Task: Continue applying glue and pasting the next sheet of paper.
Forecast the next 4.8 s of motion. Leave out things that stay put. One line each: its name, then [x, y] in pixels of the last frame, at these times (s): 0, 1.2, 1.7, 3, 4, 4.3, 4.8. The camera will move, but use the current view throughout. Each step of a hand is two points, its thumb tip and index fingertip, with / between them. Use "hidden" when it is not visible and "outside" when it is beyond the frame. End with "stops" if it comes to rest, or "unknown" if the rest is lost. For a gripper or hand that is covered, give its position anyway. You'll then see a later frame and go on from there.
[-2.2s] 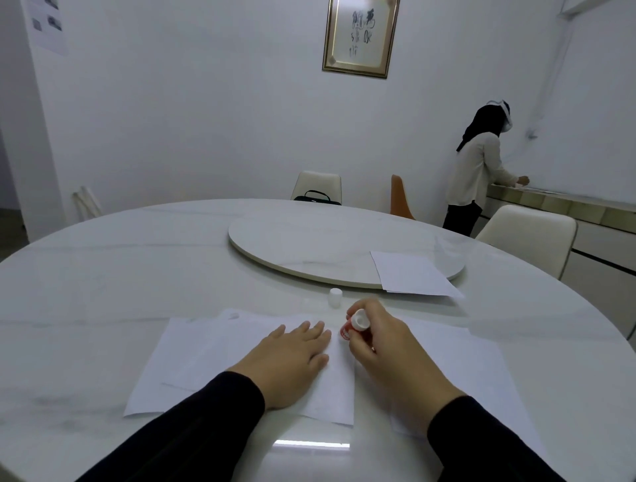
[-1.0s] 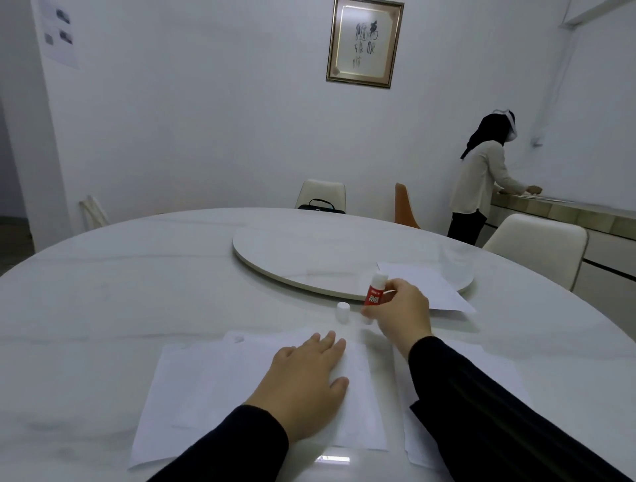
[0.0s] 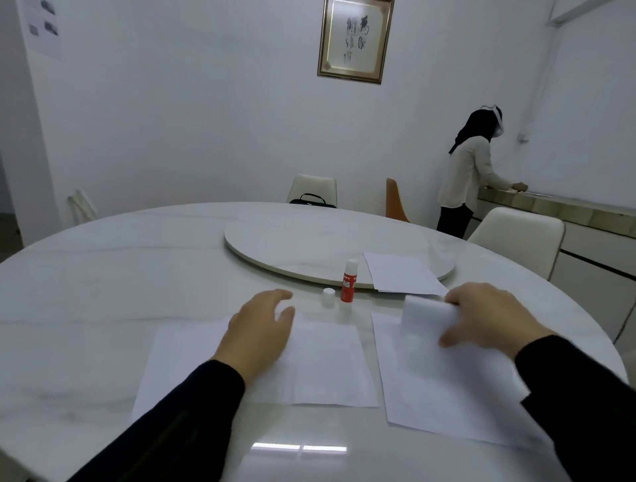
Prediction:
white paper sheet: [457, 353] [296, 329] [293, 345] [291, 357] [293, 360] stops
left hand: [289, 302]/[292, 288] [222, 329]/[215, 332] [220, 343]/[225, 327] [211, 360]/[220, 367] [284, 326]/[283, 304] [283, 341]/[279, 310] [275, 341]/[263, 309]
right hand: [439, 341]/[446, 319] [348, 330]/[354, 325] [343, 342]/[356, 336] [338, 355]/[349, 352] [310, 335]/[314, 312] [308, 343]/[317, 315] [318, 347]/[336, 319]

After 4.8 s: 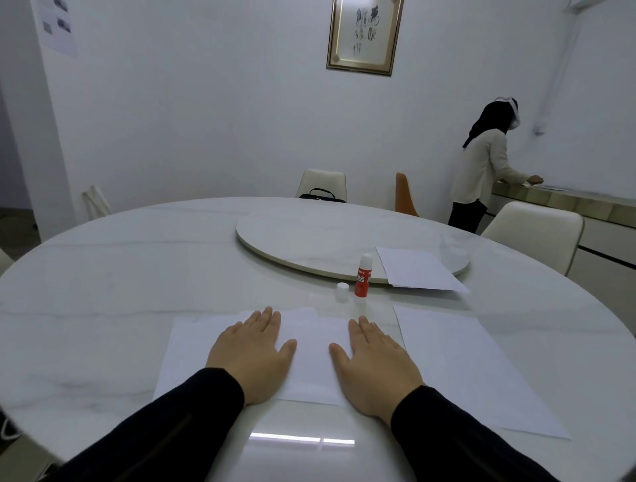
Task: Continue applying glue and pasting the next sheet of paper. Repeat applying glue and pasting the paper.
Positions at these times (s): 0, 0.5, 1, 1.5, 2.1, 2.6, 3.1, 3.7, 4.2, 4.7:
red and white glue stick: [364, 277] [364, 277] [364, 277] [364, 277] [364, 277] [364, 274] [346, 267] [334, 287] [342, 302] [372, 324]
white paper sheet: [308, 360] [308, 360] [316, 351] [458, 214] [418, 272] stops
white paper sheet: [191, 353] [191, 353] [191, 353] [191, 353] [254, 347] [257, 346] [266, 338] stops
left hand: [290, 334]/[278, 303] [292, 335]/[265, 303] [276, 313]/[245, 293] [265, 317]/[259, 313] [294, 327]/[275, 313] [302, 338]/[291, 306] [316, 316]/[314, 291] [312, 323]/[312, 299] [313, 324]/[312, 300] [309, 321]/[304, 298]
right hand: [333, 341]/[350, 313] [331, 340]/[358, 313] [351, 329]/[362, 322] [500, 254]/[495, 240] [426, 292]/[426, 290] [344, 283]/[362, 282] [339, 273]/[348, 267] [326, 290]/[332, 291] [335, 313]/[343, 312] [362, 332]/[367, 334]

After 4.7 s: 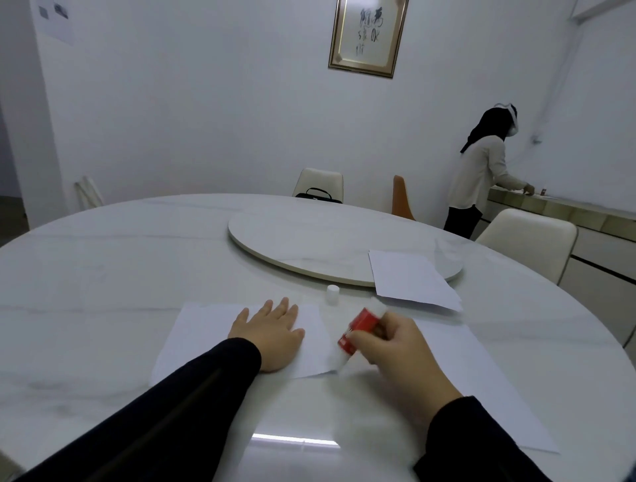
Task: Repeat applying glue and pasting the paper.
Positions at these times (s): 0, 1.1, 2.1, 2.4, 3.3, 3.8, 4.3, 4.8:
red and white glue stick: [359, 331] [340, 281] [320, 312] [327, 360] [363, 299] [343, 318] [408, 305] [366, 312]
white paper sheet: [248, 342] [267, 356] [265, 354] [265, 354] [259, 342] [261, 341] [266, 349] [278, 370]
left hand: [296, 324]/[293, 300] [311, 334]/[303, 304] [293, 331]/[296, 304] [294, 331]/[296, 304] [322, 338]/[317, 307] [313, 335]/[319, 310] [298, 328]/[293, 323] [317, 341]/[313, 310]
right hand: [349, 338]/[354, 340] [335, 283]/[340, 279] [316, 316]/[322, 315] [317, 367]/[326, 356] [354, 302]/[360, 296] [336, 323]/[344, 322] [400, 307]/[407, 301] [354, 317]/[363, 312]

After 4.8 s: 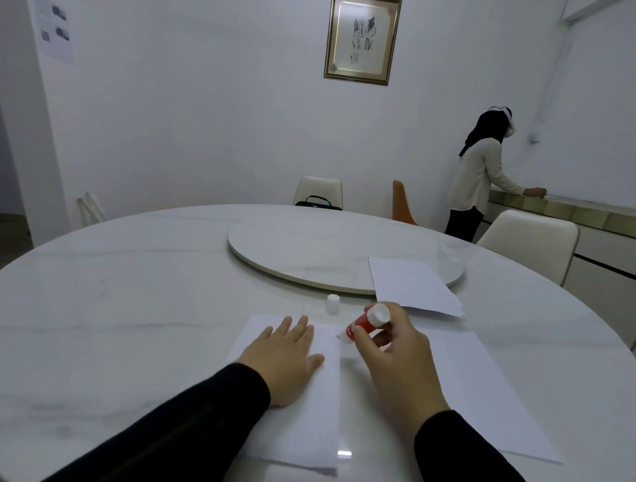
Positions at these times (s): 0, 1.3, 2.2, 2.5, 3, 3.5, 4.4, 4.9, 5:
red and white glue stick: [365, 323] [432, 348] [362, 287] stops
white paper sheet: [280, 383] [285, 379] [287, 351] [305, 359] [312, 399] stops
white paper sheet: [462, 388] [462, 388] [462, 388] [462, 388] [535, 348] [355, 341] [310, 350] stops
left hand: [318, 352]/[314, 320] [320, 350]/[324, 324] [332, 358]/[343, 333] [341, 368]/[364, 349] [296, 303]/[306, 297] [300, 287]/[308, 286] [249, 340]/[245, 343] [245, 335]/[244, 336] [244, 337]/[244, 339]
right hand: [354, 327]/[363, 322] [436, 382]/[446, 360] [351, 297]/[368, 283] [453, 404]/[454, 345] [539, 393]/[519, 333] [417, 346]/[341, 262] [365, 344]/[363, 338] [360, 344]/[361, 341] [360, 345]/[361, 343]

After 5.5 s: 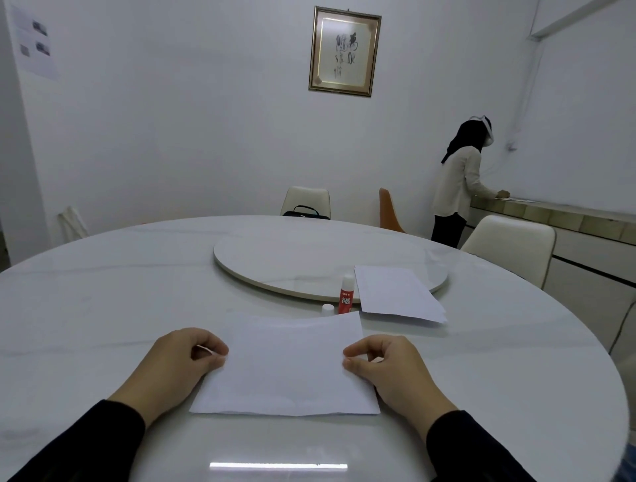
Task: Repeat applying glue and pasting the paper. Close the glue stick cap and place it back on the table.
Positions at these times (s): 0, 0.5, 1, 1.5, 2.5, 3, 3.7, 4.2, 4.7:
white paper sheet: [287, 365] [287, 365] [287, 366] [288, 369] [298, 372] stops
stack of white paper sheets: [396, 294] [396, 294] [396, 294] [396, 294] [396, 294] [395, 292] [470, 245] [336, 239] [292, 355]
left hand: [221, 359]/[226, 357] [221, 365]/[225, 360] [222, 363]/[229, 359] [224, 358]/[236, 360] [269, 350]/[257, 321] [272, 349]/[256, 319] [258, 322]/[252, 304] [218, 274]/[277, 303] [233, 332]/[238, 329]
right hand: [341, 359]/[344, 357] [343, 360]/[344, 357] [341, 361]/[343, 358] [343, 358]/[337, 347] [326, 357]/[334, 331] [406, 310]/[402, 317] [492, 231]/[509, 227] [412, 223]/[394, 215] [351, 339]/[355, 349]

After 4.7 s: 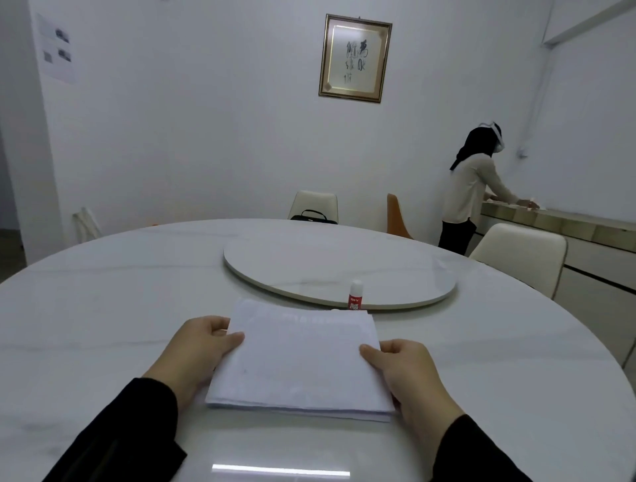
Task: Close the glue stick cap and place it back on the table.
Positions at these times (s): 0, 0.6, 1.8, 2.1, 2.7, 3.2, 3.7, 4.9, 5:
red and white glue stick: [355, 300] [355, 300] [304, 287] [303, 294] [312, 293] [310, 298] [308, 296] [295, 293] [292, 295]
left hand: [243, 334]/[248, 332] [240, 347]/[246, 324] [312, 276]/[325, 284] [304, 284]/[323, 283] [314, 283]/[322, 283] [315, 287]/[324, 294] [313, 287]/[321, 289] [299, 279]/[306, 283] [293, 281]/[304, 284]
right hand: [359, 345]/[363, 355] [360, 358]/[368, 352] [313, 293]/[298, 301] [318, 312]/[302, 317] [309, 322]/[318, 316] [313, 310]/[298, 315] [312, 320]/[313, 319] [335, 325]/[330, 313] [342, 311]/[336, 295]

